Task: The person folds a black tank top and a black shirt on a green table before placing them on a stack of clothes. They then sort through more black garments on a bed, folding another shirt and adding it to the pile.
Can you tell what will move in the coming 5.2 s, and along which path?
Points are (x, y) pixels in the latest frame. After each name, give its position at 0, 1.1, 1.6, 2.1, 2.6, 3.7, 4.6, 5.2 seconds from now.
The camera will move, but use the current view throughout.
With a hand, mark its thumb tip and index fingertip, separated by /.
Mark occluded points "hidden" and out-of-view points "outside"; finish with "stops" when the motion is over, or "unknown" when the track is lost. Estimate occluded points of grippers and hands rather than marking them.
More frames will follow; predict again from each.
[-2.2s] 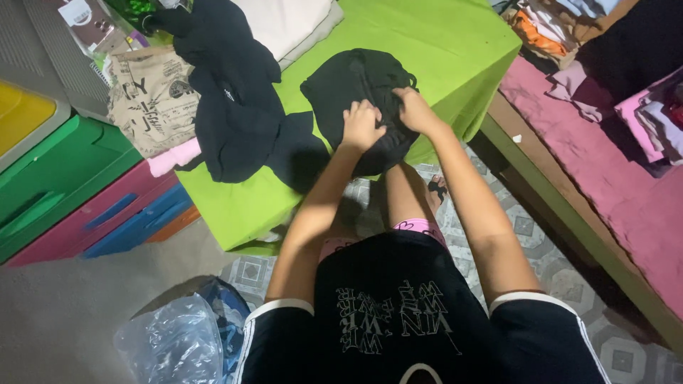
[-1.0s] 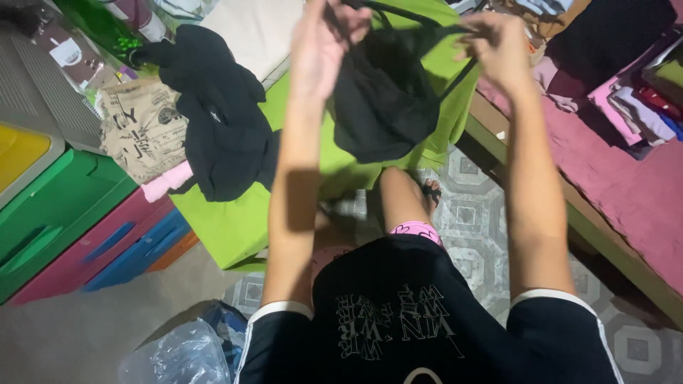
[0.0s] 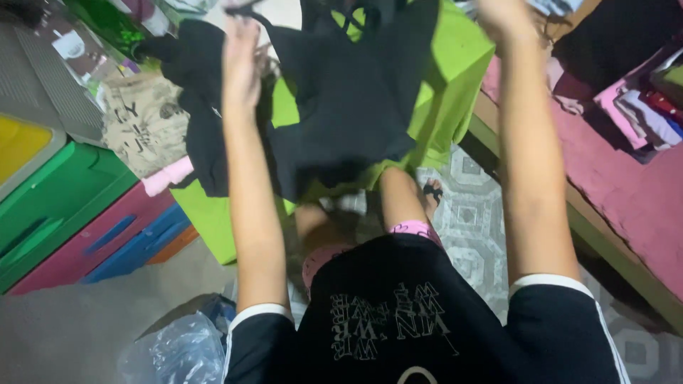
black strappy tank top: (352, 96) (361, 104) (376, 102) (373, 100) (379, 97) (414, 60) (369, 21) (379, 101)
left hand: (253, 30)/(251, 16) (306, 116)/(300, 105) (338, 106)/(340, 104) (328, 107)/(321, 107) (335, 84)/(343, 96) (312, 28)/(303, 36) (273, 34)/(273, 22) (333, 174)/(331, 165)
right hand: (430, 8)/(436, 13) (380, 150)/(377, 139) (398, 102)/(407, 83) (416, 113)/(417, 95) (407, 113)/(402, 111) unknown

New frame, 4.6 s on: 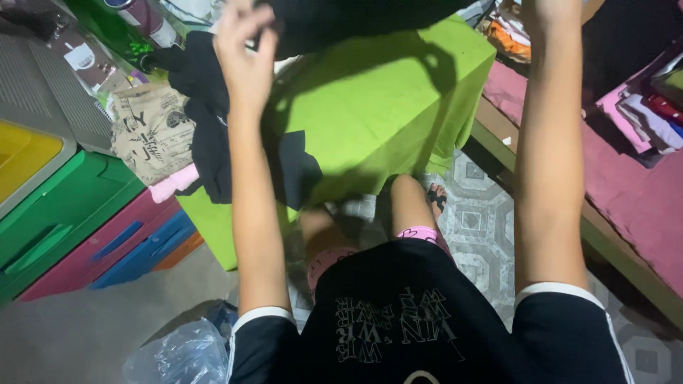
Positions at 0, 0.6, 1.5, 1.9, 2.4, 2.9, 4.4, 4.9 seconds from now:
black strappy tank top: (368, 19) (380, 99) (382, 105) (378, 92) (411, 108) outside (385, 117) (370, 134)
left hand: (273, 34)/(272, 21) (333, 172)/(332, 163) (336, 97)/(329, 85) (330, 113)/(311, 87) (401, 57)/(402, 39) outside (330, 146)/(341, 133) (318, 153)/(328, 135)
right hand: (494, 28)/(510, 37) (465, 132)/(463, 125) (422, 72)/(442, 60) (428, 47)/(439, 27) (428, 79)/(442, 46) outside (387, 169)/(381, 151) (363, 167)/(359, 159)

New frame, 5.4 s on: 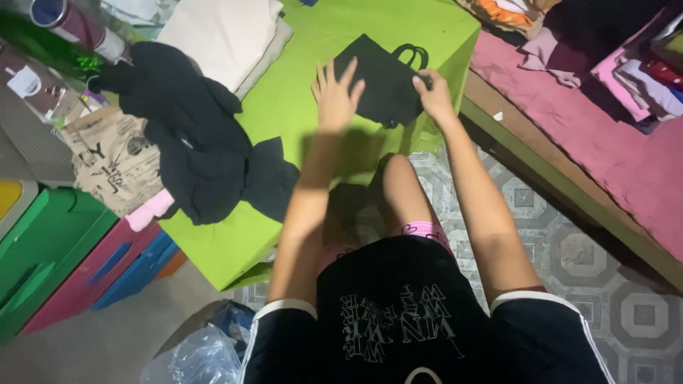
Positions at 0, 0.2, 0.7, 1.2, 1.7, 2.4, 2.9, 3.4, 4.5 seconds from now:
black strappy tank top: (379, 83) (377, 86) (377, 77) (371, 77) (380, 74) (462, 73) outside outside hidden
left hand: (359, 85)/(351, 58) (367, 97)/(354, 69) (368, 95)/(348, 67) (368, 97)/(358, 70) (361, 87)/(355, 62) (394, 83)/(388, 71) (530, 92)/(538, 74) (518, 95)/(527, 82) (280, 110)/(271, 87)
right hand: (412, 77)/(416, 70) (420, 86)/(435, 83) (416, 68)/(423, 57) (374, 92)/(384, 62) (390, 89)/(402, 89) (485, 75)/(482, 67) outside outside (375, 114)/(358, 78)

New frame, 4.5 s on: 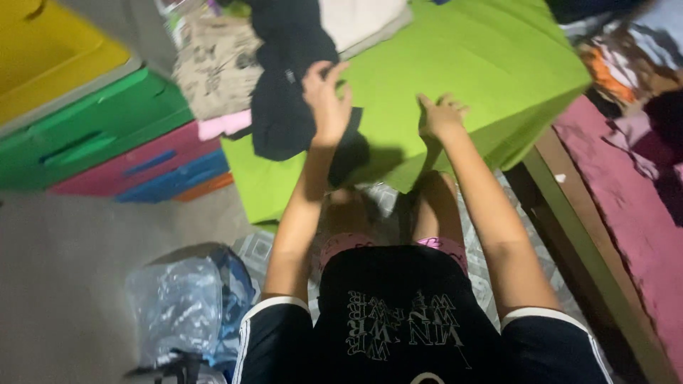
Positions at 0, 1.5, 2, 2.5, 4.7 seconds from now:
black shirt with checkered trim: (288, 69) (275, 58) (294, 43) (451, 67) (472, 46)
left hand: (346, 88)/(347, 65) (196, 8)/(198, 16) outside outside outside
right hand: (423, 130)/(422, 92) (424, 131)/(424, 87) (376, 122)/(391, 66) (631, 11)/(622, 3) (667, 10)/(672, 10)

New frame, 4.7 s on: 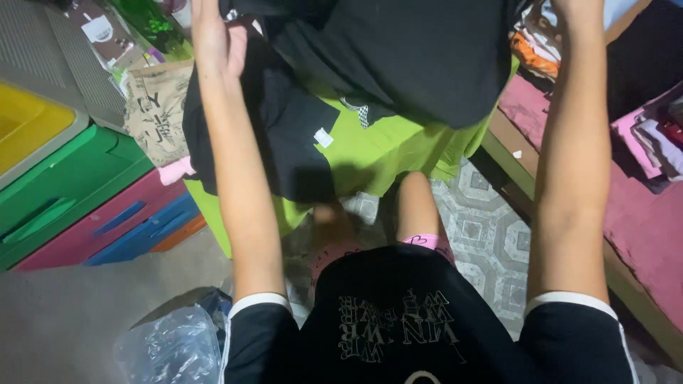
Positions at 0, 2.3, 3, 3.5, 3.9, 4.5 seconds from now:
black shirt with checkered trim: (406, 53) (306, 38) (365, 114) (377, 126) (364, 124) (381, 119)
left hand: outside (180, 50)/(195, 30) (298, 136)/(281, 123) (288, 168)/(274, 151) (295, 110)/(284, 91) (309, 102)/(300, 97)

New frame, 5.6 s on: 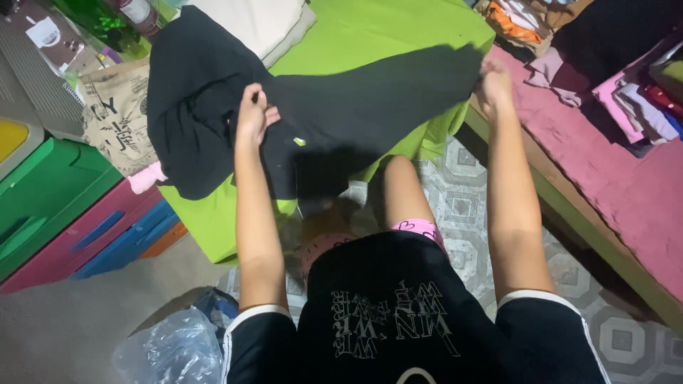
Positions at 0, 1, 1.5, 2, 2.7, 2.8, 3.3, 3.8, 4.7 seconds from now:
black shirt with checkered trim: (363, 112) (358, 113) (380, 94) outside (370, 62) (371, 69) (369, 71) (371, 79) (368, 67)
left hand: (264, 91)/(265, 83) (271, 105)/(271, 100) (247, 49)/(232, 34) outside (283, 128)/(280, 138) (285, 135)/(283, 144) (297, 108)/(295, 102) (297, 111)/(293, 102) (291, 103)/(290, 95)
right hand: (477, 62)/(473, 57) (443, 92)/(443, 95) (524, 32)/(525, 27) outside (467, 70)/(467, 78) (468, 74)/(473, 82) (361, 58)/(364, 44) (343, 60)/(344, 47) (365, 104)/(360, 96)

